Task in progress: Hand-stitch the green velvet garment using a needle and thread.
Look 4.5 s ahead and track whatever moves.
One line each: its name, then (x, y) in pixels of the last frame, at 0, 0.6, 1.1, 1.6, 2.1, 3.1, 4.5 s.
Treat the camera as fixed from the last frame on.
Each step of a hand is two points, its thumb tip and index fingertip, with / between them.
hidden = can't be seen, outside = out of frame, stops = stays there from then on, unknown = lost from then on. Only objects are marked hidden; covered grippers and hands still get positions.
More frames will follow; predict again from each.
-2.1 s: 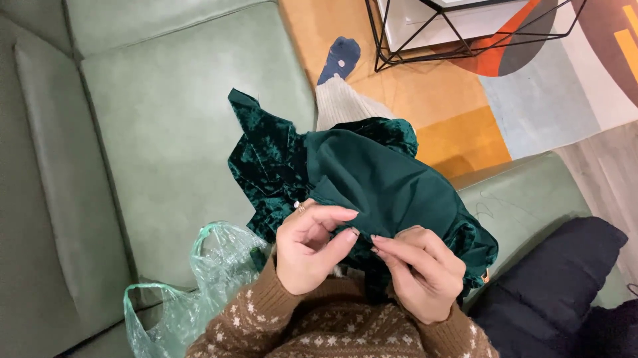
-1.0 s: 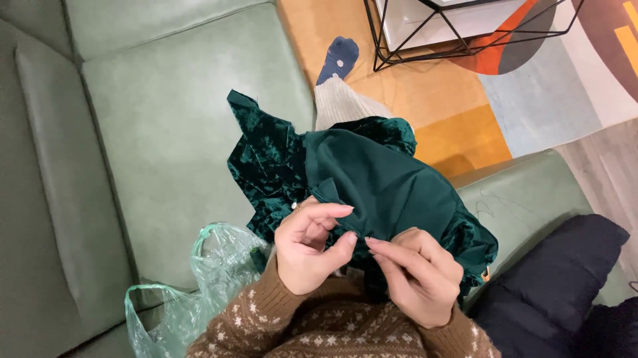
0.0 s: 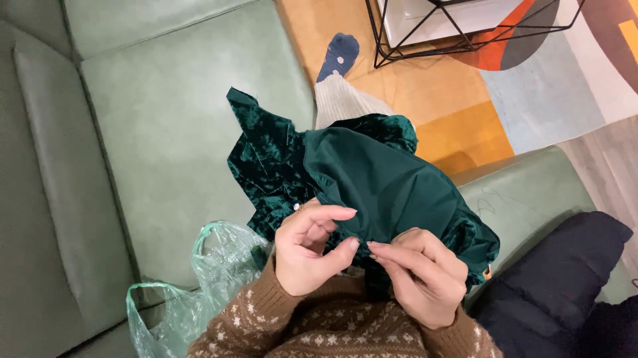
sewing needle with thread: (365, 245) (368, 250) (372, 254) (387, 240) (380, 228) (526, 193) hidden
left hand: (357, 238)/(350, 212) (360, 241)/(357, 211) (362, 241)/(360, 219) (378, 242)/(382, 209) (375, 229)/(379, 200) (381, 241)/(390, 203) (386, 248)/(393, 250)
right hand: (378, 249)/(376, 245) (375, 253)/(378, 250) (372, 256)/(382, 251) (386, 237)/(394, 239) (384, 230)/(385, 225) (524, 195)/(529, 196) (405, 262)/(404, 227)

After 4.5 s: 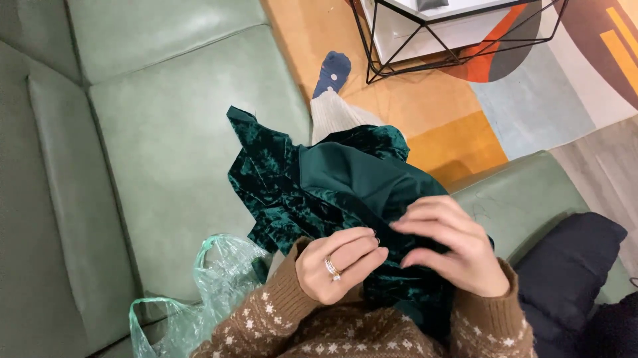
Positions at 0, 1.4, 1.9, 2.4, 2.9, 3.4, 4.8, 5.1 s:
sewing needle with thread: hidden (383, 219) (343, 255) (319, 250) (316, 252) (317, 258) (319, 260) (322, 263)
left hand: (378, 248)/(384, 248) (368, 234)/(370, 245) (323, 236)/(324, 218) (307, 249)/(301, 228) (309, 251)/(303, 229) (312, 256)/(306, 233) (310, 255)/(306, 246) (314, 257)/(312, 248)
right hand: (398, 263)/(396, 229) (393, 222)/(389, 215) (353, 260)/(349, 254) (329, 260)/(323, 244) (331, 260)/(321, 248) (327, 265)/(323, 254) (333, 260)/(330, 257) (332, 263)/(331, 259)

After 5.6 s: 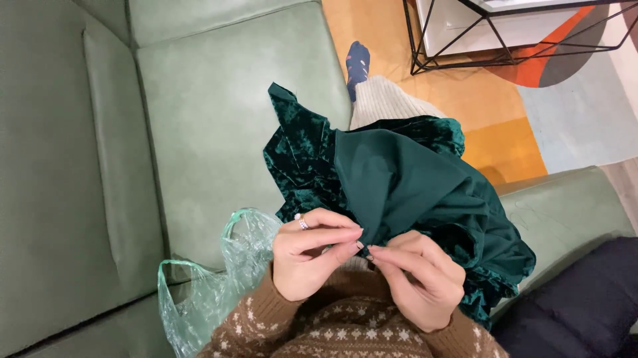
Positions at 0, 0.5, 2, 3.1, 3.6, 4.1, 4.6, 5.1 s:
green velvet garment: (399, 194) (397, 193) (406, 202) (394, 174) (395, 182) (393, 185) (369, 177) (374, 198)
sewing needle with thread: (366, 250) (368, 252) (563, 93) (468, 42) (497, 32) (486, 42) (465, 93) (446, 140)
left hand: (359, 242)/(358, 234) (364, 248)/(370, 230) (397, 196)/(405, 178) (374, 148)/(362, 157) (346, 145)/(344, 159) (306, 157)/(310, 141) (239, 164)/(176, 135) (322, 164)/(322, 141)
right hand: (373, 251)/(376, 249) (370, 249)/(379, 250) (561, 93)/(561, 105) (477, 39)/(480, 45) (504, 30)/(508, 28) (489, 45)/(489, 46) (387, 200)/(378, 169) (472, 205)/(465, 203)

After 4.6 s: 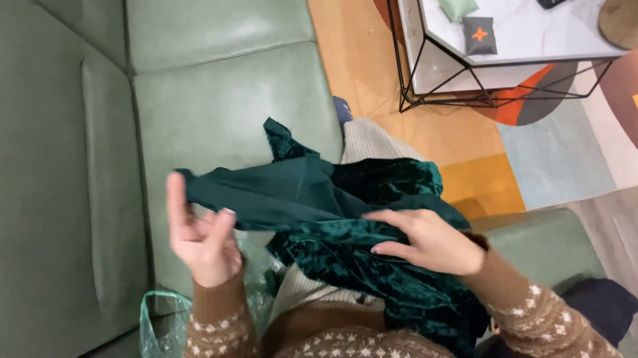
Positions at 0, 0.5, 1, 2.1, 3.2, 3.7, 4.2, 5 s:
green velvet garment: (357, 225) (361, 236) (360, 232) (368, 240) (396, 243) (390, 243) (393, 253) (393, 253)
sewing needle with thread: (447, 152) (429, 193) (413, 233) (471, 251) hidden hidden hidden outside
left hand: (231, 211)/(169, 181) (312, 212)/(313, 190) (401, 238)/(405, 223) (390, 247)/(387, 242) (435, 293)/(404, 269) (334, 168)/(306, 173) (468, 262)/(475, 200) (542, 206)/(530, 204)
right hand: (373, 251)/(366, 218) (453, 254)/(447, 250) (423, 238)/(420, 233) (475, 253)/(471, 253) outside unknown

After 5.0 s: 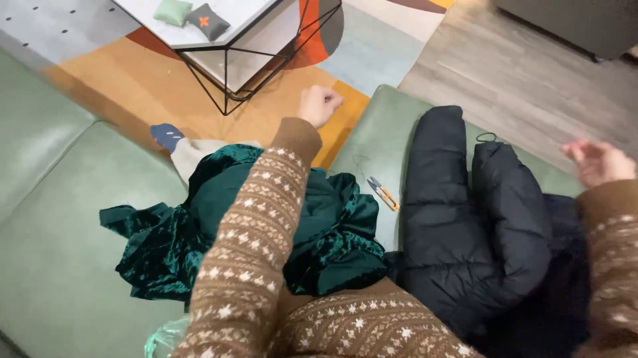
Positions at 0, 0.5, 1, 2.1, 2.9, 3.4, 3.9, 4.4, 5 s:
green velvet garment: (254, 221) (254, 221) (254, 221) (241, 225) (249, 219) (251, 223) (256, 223) (247, 226) (239, 230)
sewing needle with thread: (566, 148) hidden hidden (316, 224) (345, 213) (381, 202) (337, 224) (369, 197) (375, 205)
left hand: (336, 100)/(324, 105) (319, 111)/(317, 101) (337, 232)/(325, 224) (297, 223)/(299, 227) (391, 135)/(403, 136) (355, 116)/(345, 83) (276, 128)/(273, 125) (312, 140)/(299, 138) (274, 137)/(281, 131)
right hand: (583, 145)/(585, 144) (573, 173)/(600, 184) (390, 208)/(375, 191) (315, 231)/(326, 226) (351, 228)/(352, 222) (387, 204)/(381, 203) (337, 225)/(342, 222) (370, 198)/(370, 202) (381, 209)/(377, 212)

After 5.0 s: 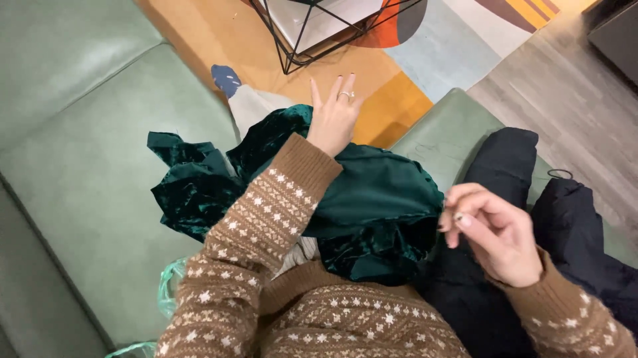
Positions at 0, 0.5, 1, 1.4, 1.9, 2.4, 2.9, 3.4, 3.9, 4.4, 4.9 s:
green velvet garment: (309, 197) (313, 196) (316, 199) (306, 196) (292, 195) (282, 191) (278, 188) (277, 189) stops
sewing needle with thread: (455, 214) (488, 230) (496, 227) (493, 218) (408, 204) (334, 191) (308, 191) (303, 196) (303, 196) (302, 197) (328, 199)
left hand: (343, 111)/(352, 107) (341, 103)/(348, 112) (374, 101)/(362, 90) (408, 206)/(418, 209) (317, 191)/(327, 174) (286, 212)/(301, 210) (296, 204)/(310, 199) (297, 207)/(311, 203) (293, 204)/(307, 202) (294, 205)/(307, 205) (291, 204)/(302, 208)
right hand: (460, 220)/(455, 221) (496, 236)/(490, 241) (502, 233)/(494, 237) (497, 223)/(492, 230) (357, 201)/(356, 188) (334, 193)/(333, 200) (319, 195)/(313, 186) (305, 203)/(307, 191) (313, 201)/(312, 195) (308, 207)/(307, 191) (330, 196)/(333, 201)

